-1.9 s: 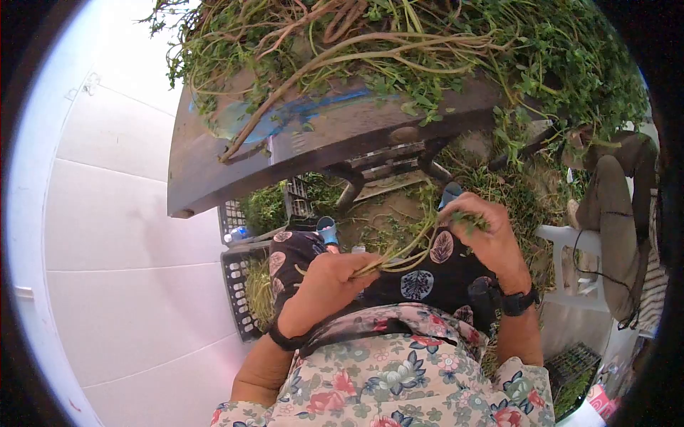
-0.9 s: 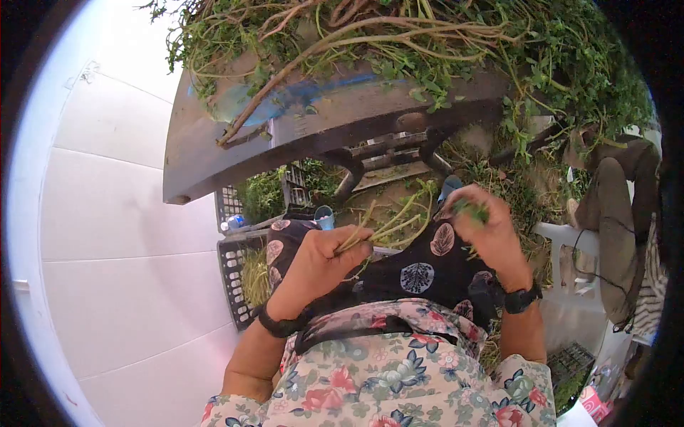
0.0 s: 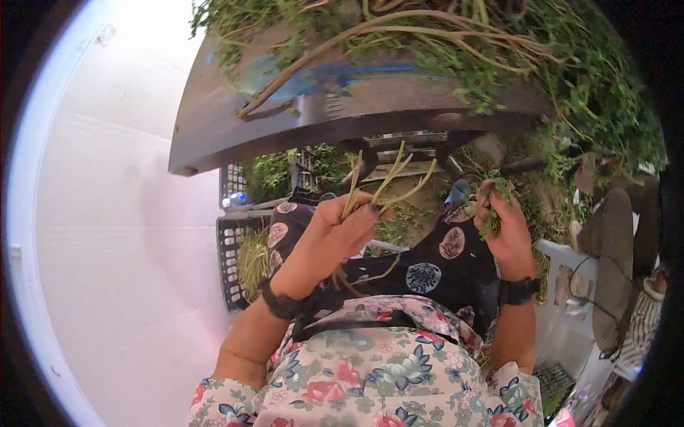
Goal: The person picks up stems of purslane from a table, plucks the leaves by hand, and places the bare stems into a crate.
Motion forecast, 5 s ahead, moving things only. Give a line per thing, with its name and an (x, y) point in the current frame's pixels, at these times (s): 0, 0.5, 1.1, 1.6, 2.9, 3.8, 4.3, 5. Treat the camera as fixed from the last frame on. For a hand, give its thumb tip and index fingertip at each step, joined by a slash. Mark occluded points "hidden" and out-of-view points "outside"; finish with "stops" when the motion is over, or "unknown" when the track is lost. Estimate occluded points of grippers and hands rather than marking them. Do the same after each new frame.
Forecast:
branched pale green purslane stem: (363, 209) (186, 216) (156, 239) hidden hidden hidden hidden hidden
long forked purslane stem with brown base: (351, 33) (351, 33) (351, 33) (351, 33) (351, 33) (400, 27) (418, 60) (424, 88)
handful of purslane leaves: (492, 208) (458, 213) (425, 224) (394, 225) hidden hidden hidden hidden
left hand: (374, 208)/(386, 215) (183, 217)/(204, 217) (155, 235)/(169, 230) (226, 259)/(224, 249) (275, 231)/(277, 212) (281, 86)/(276, 71) (310, 153)/(303, 123) (359, 191)/(380, 173)
right hand: (496, 192)/(488, 188) (467, 188)/(457, 191) (425, 198)/(416, 201) (388, 199)/(383, 202) (320, 210)/(317, 205) (422, 135)/(404, 120) (496, 50)/(474, 33) (523, 35)/(477, 6)

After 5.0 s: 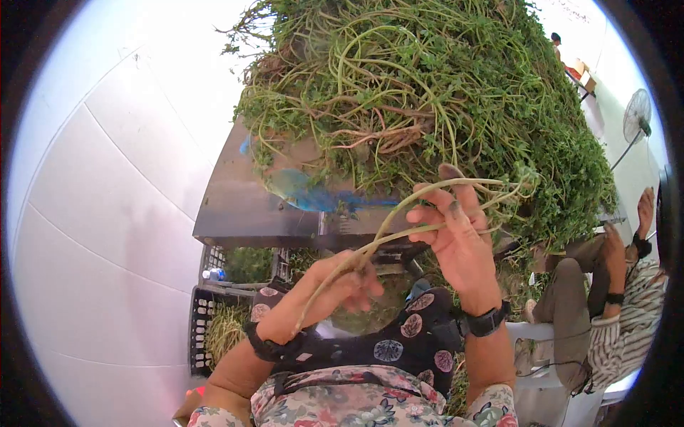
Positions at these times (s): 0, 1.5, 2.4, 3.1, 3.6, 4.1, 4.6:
long forked purslane stem with brown base: (401, 219) (377, 261) (323, 252) (338, 257) (329, 257) (367, 282) (379, 281)
handful of purslane leaves: hidden hidden hidden (407, 249) (413, 262) (418, 272) (401, 288)
left hand: (364, 278)/(372, 270) (352, 296)/(364, 297) (321, 288)/(330, 291) (325, 287)/(326, 284) (318, 286)/(314, 279) (344, 307)/(342, 295) (348, 310)/(350, 296)
right hand: (456, 199)/(438, 178) (388, 228)/(376, 236) (375, 264)/(368, 260) (407, 251)/(398, 247) (381, 309)/(371, 300) (417, 261)/(412, 259) (384, 291)/(387, 276)

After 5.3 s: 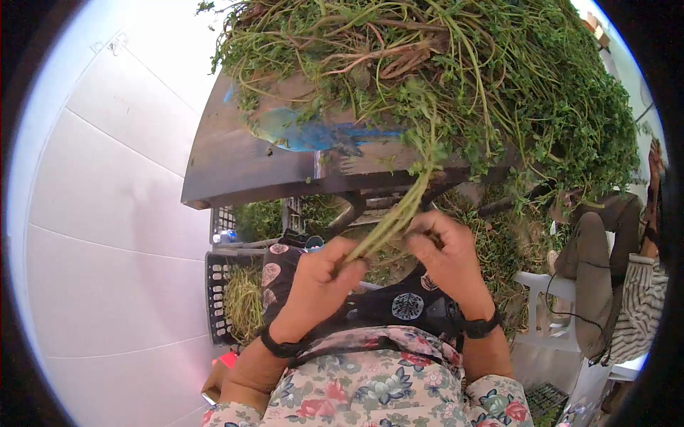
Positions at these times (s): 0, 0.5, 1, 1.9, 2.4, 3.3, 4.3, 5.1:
long forked purslane stem with brown base: (387, 227) (393, 231) (391, 230) (402, 255) (396, 253) (389, 258) (390, 262) (388, 285)
handful of purslane leaves: (430, 237) (435, 233) (474, 233) (463, 243) (447, 248) (446, 258) hidden hidden
left hand: (361, 266)/(359, 256) (366, 265)/(359, 275) (360, 268)/(361, 259) (359, 282)/(362, 268) (351, 276)/(355, 263) (344, 279)/(348, 268) (343, 282)/(348, 267) (350, 297)/(358, 286)
right hand: (407, 242)/(407, 228) (412, 237)/(409, 212) (484, 212)/(475, 201) (453, 237)/(448, 230) (428, 244)/(426, 236) (433, 262)/(429, 246) (474, 250)/(469, 244) (429, 300)/(429, 296)

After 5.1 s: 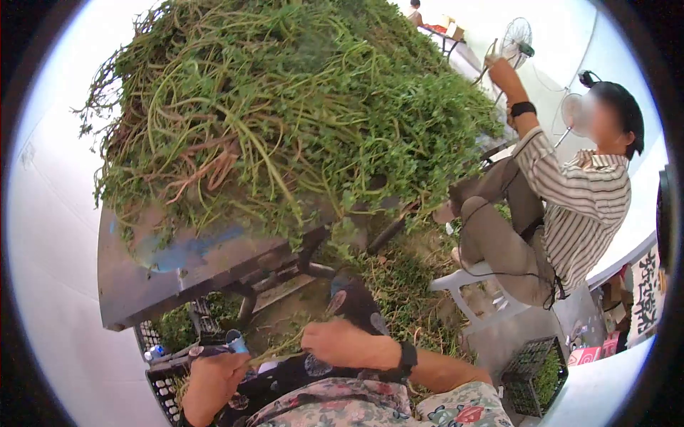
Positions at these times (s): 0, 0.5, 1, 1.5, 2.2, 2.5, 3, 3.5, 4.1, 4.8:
long forked purslane stem with brown base: (273, 352) (266, 351) (258, 352) (262, 362) (257, 366) (237, 369) (258, 361) (141, 341) (127, 379) (135, 372)
handful of purslane leaves: hidden hidden hidden hidden hidden hidden hidden (325, 310) (298, 331) hidden
left hand: (244, 371)/(246, 361) (242, 368)/(244, 354) (224, 367)/(226, 356) (233, 376)/(234, 367) (240, 379)/(240, 368) (211, 381)/(215, 375) (241, 382)/(240, 370) (140, 348)/(150, 343) (119, 376)/(120, 366) (124, 367)/(126, 363)
right hand: (318, 352)/(316, 349) (296, 356)/(293, 346) (311, 354)/(314, 349) (309, 313)/(306, 313) (291, 368)/(283, 354) (289, 367)/(283, 360) (286, 315)/(285, 315) (320, 284)/(321, 295) (286, 311)/(287, 317) (182, 321)/(181, 324)

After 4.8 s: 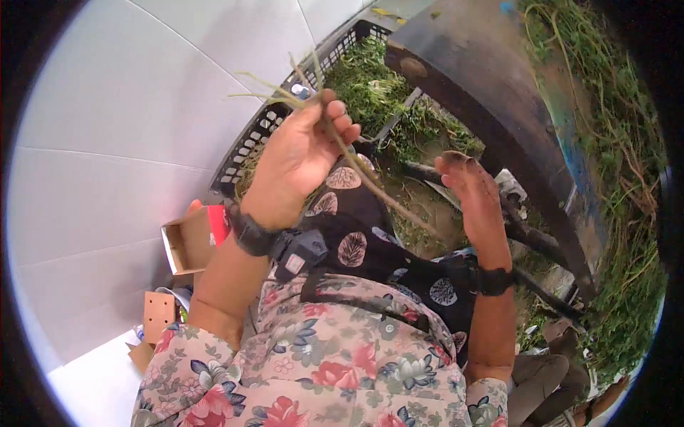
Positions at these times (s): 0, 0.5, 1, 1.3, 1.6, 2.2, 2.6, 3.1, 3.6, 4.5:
long forked purslane stem with brown base: (326, 120) (407, 144) (434, 166) (460, 237) (461, 214) (302, 155) hidden hidden hidden hidden
curved leafy purslane stem: hidden hidden hidden hidden hidden hidden hidden hidden (637, 112) (655, 191)
left hand: (317, 98)/(329, 97) (399, 123)/(418, 122) (432, 141)/(448, 150) (484, 273)/(486, 266) (456, 220)/(463, 217) (310, 165)/(313, 157) (391, 176)/(400, 162) (579, 244)/(581, 231) (601, 203)/(602, 193) (651, 233)/(638, 209)
right hand: (466, 167)/(448, 159) (426, 221)/(418, 198) (450, 236)/(435, 234) (457, 222)/(450, 210) (504, 215)/(487, 207) (501, 236)/(486, 224) (646, 289)/(643, 273) unknown

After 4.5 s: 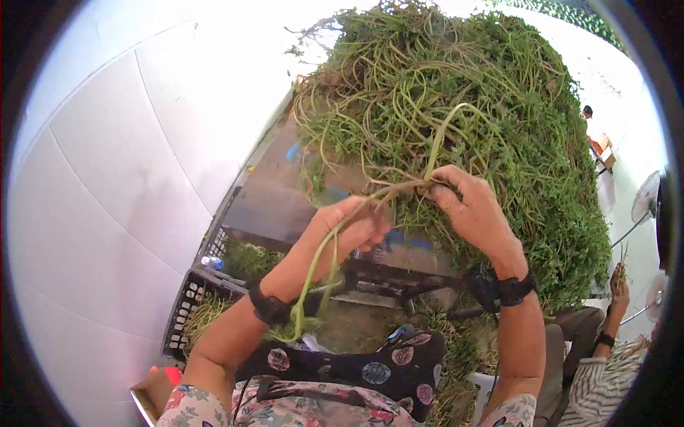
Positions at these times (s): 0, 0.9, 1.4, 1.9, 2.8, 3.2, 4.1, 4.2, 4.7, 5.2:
curved leafy purslane stem: (379, 195) (410, 185) (409, 210) (276, 207) (293, 269) (299, 285) (312, 318) (325, 328) (349, 322) (366, 314)
left hand: (378, 222)/(384, 215) (402, 184)/(409, 171) (408, 207)/(415, 219) (266, 186)/(278, 187) (309, 256)/(320, 272) (312, 276)/(322, 293) (338, 345)/(335, 353) (332, 370)/(336, 369) (335, 350)/(339, 329) (348, 323)/(352, 324)
right hand: (437, 191)/(433, 180) (424, 235)/(423, 232) (405, 223)/(406, 226) (406, 225)/(404, 211) (344, 299)/(347, 288) (351, 309)/(350, 299) (350, 345)/(344, 326) (332, 359)/(321, 342) (339, 331)/(334, 330) (355, 334)/(354, 318)

